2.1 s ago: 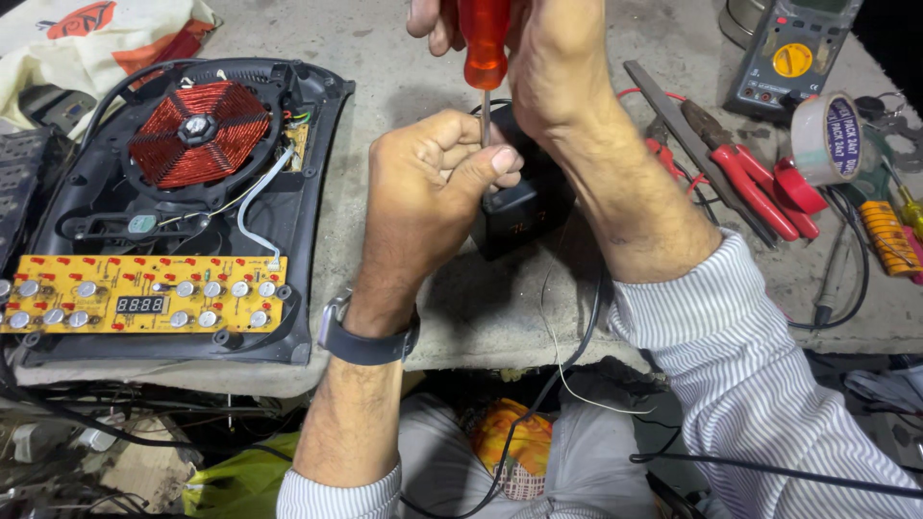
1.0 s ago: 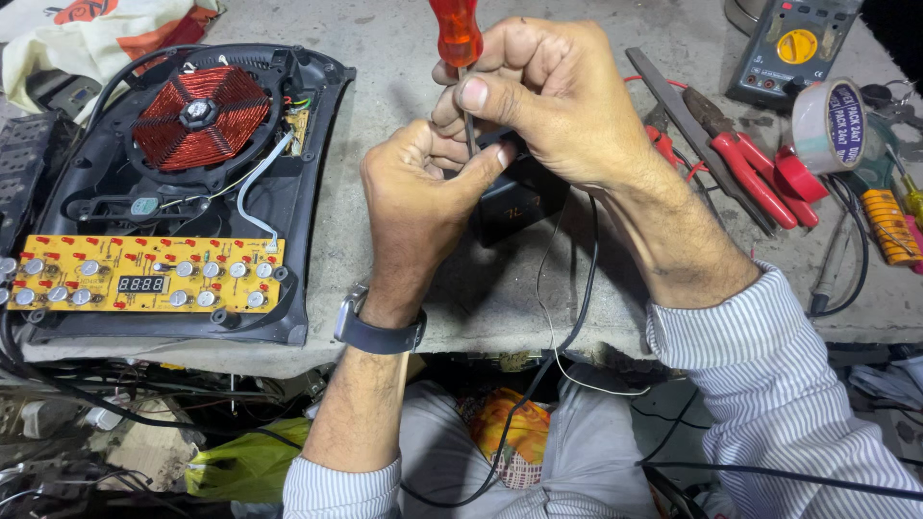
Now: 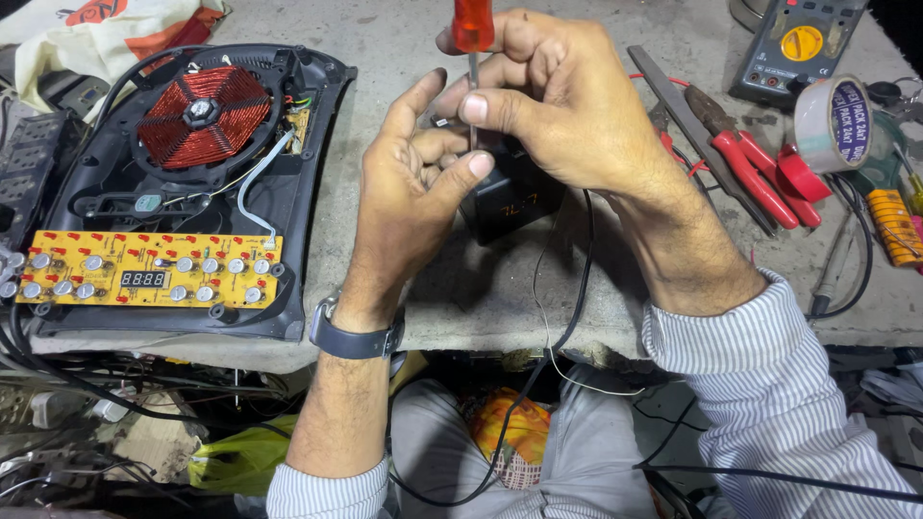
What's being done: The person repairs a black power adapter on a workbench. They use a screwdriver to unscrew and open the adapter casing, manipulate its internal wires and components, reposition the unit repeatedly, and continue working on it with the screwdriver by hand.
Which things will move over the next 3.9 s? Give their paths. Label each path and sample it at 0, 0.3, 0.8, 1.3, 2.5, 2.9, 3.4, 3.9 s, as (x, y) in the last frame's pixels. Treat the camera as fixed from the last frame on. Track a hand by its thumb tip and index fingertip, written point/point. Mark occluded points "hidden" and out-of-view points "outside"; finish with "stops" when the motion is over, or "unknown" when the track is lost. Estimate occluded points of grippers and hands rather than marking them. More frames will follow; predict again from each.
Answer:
red-handled screwdriver: (473, 52) (470, 52) outside outside (455, 9) (467, 5) (481, 8) (477, 11)
black cube-shaped power adapter with cord: (512, 185) (512, 185) (512, 185) (512, 185) (504, 168) (509, 160) stops
left hand: (486, 161)/(437, 80) (510, 164)/(441, 73) (470, 180)/(466, 147) (390, 148)/(393, 145) (462, 95)/(467, 99) (464, 102)/(466, 99) stops
right hand: (457, 101)/(449, 62) (464, 111)/(458, 75) (530, 21)/outside outside (449, 62)/(467, 43) (504, 14)/outside (700, 35)/(757, 13) (695, 4)/outside

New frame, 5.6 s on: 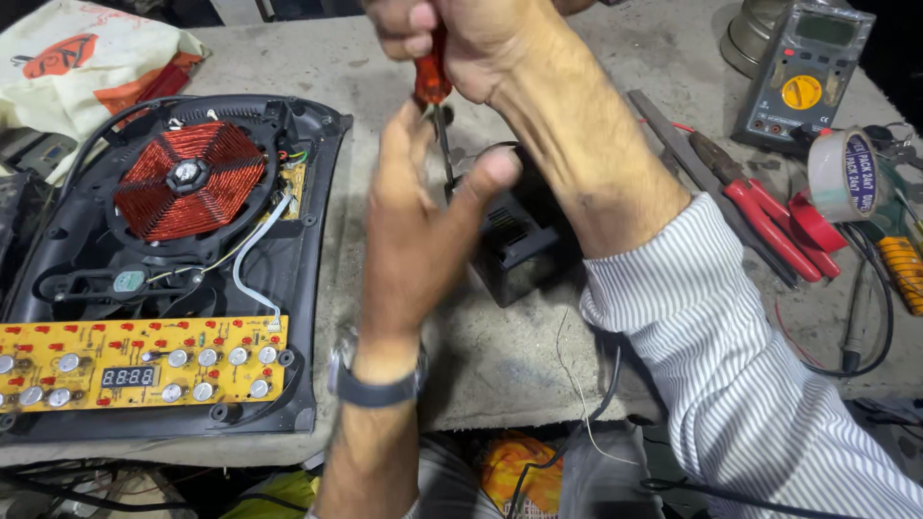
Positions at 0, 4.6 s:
left hand: (518, 162)/(430, 89) (480, 125)/(469, 117)

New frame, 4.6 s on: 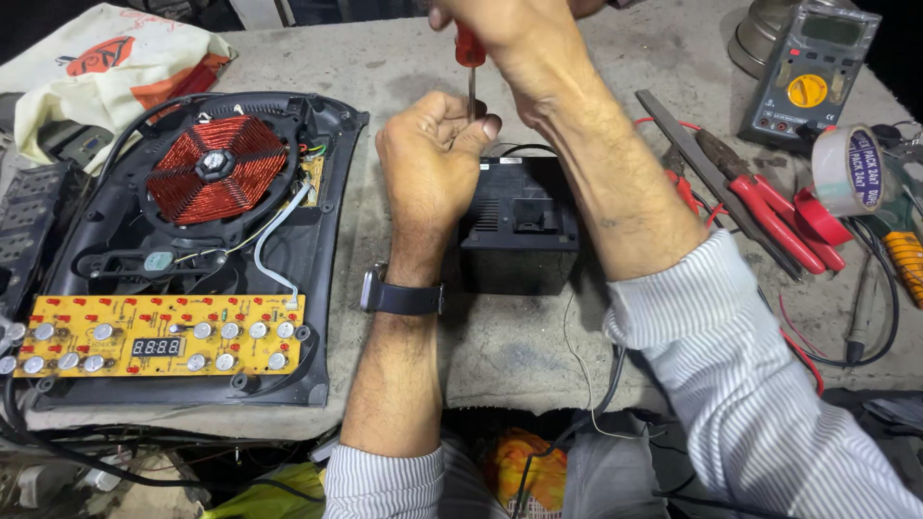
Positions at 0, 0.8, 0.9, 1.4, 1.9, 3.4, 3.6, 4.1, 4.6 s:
red-handled screwdriver: (472, 61) (463, 66) (457, 68) (466, 65) (453, 64) (460, 55) (476, 36) (503, 40) (629, 18)
left hand: (491, 121)/(480, 113) (481, 134)/(477, 132) (480, 134)/(469, 134) (478, 132)/(484, 132) (476, 137)/(467, 134) (476, 143)/(468, 132) (431, 122)/(447, 108) (461, 148)/(461, 136) (412, 176)/(400, 162)
right hand: (425, 33)/(438, 10) (459, 82)/(471, 23) (460, 85)/(462, 43) (457, 96)/(467, 81) (446, 112)/(451, 79) (454, 107)/(452, 82) (463, 79)/(459, 49) (487, 20)/(498, 25) (593, 57)/(625, 48)

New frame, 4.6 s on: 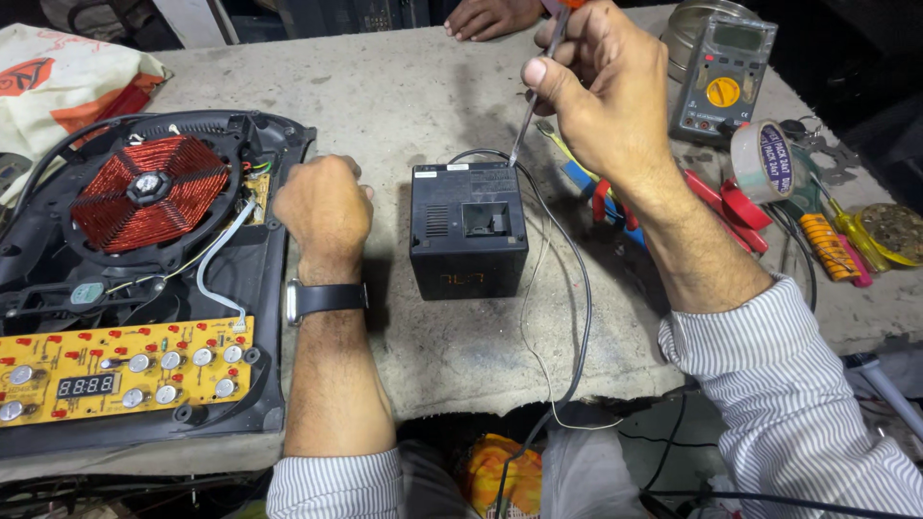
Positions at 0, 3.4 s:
red-handled screwdriver: (560, 29) (523, 74)
left hand: (367, 189)/(353, 177) (518, 140)/(511, 130)

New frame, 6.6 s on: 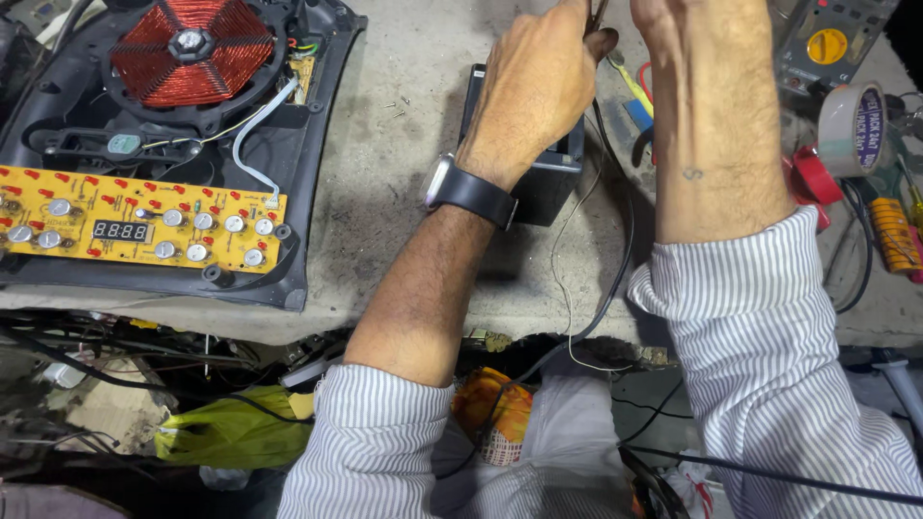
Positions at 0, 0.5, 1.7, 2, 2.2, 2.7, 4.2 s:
red-handled screwdriver: (597, 14) outside outside outside outside outside (608, 25)
black cube-shaped power adapter with cord: (531, 156) (523, 151) (507, 154) stops
left hand: (604, 39)/(587, 20) (583, 22)/(580, 29) (571, 70)/outside (563, 71)/outside (563, 74)/outside (549, 64)/(562, 3) (507, 189)/(371, 100)

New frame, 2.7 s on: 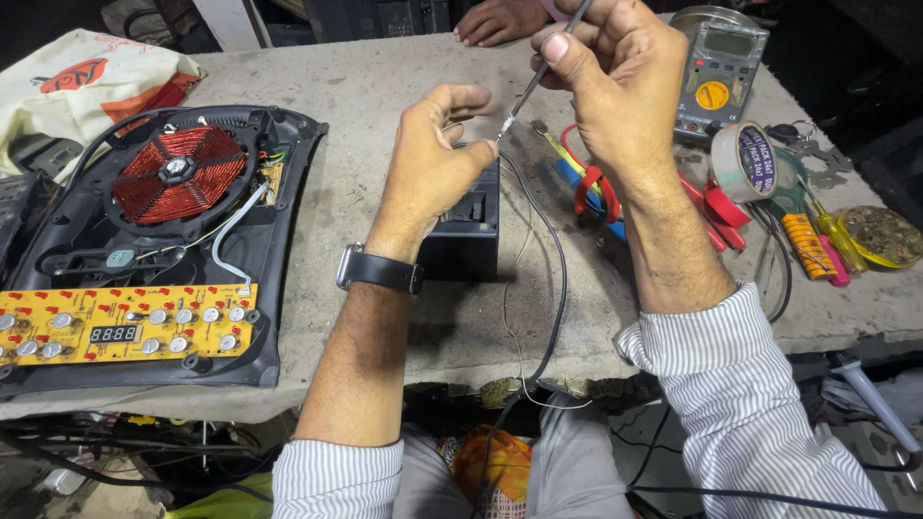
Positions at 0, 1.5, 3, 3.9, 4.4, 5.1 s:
red-handled screwdriver: (568, 29) (503, 112) stops
black cube-shaped power adapter with cord: (459, 216) (459, 217) (434, 185) (451, 174) (431, 172) (439, 175)
left hand: (483, 141)/(485, 93) (458, 251)/(330, 193) (413, 180)/(426, 119) (432, 166)/(410, 121) (444, 220)/(417, 116) (434, 173)/(421, 114)
right hand: (548, 31)/(556, 9) (472, 207)/(466, 127) (460, 217)/(466, 184) (475, 195)/(497, 186) (455, 226)/(459, 196) (466, 212)/(494, 182)

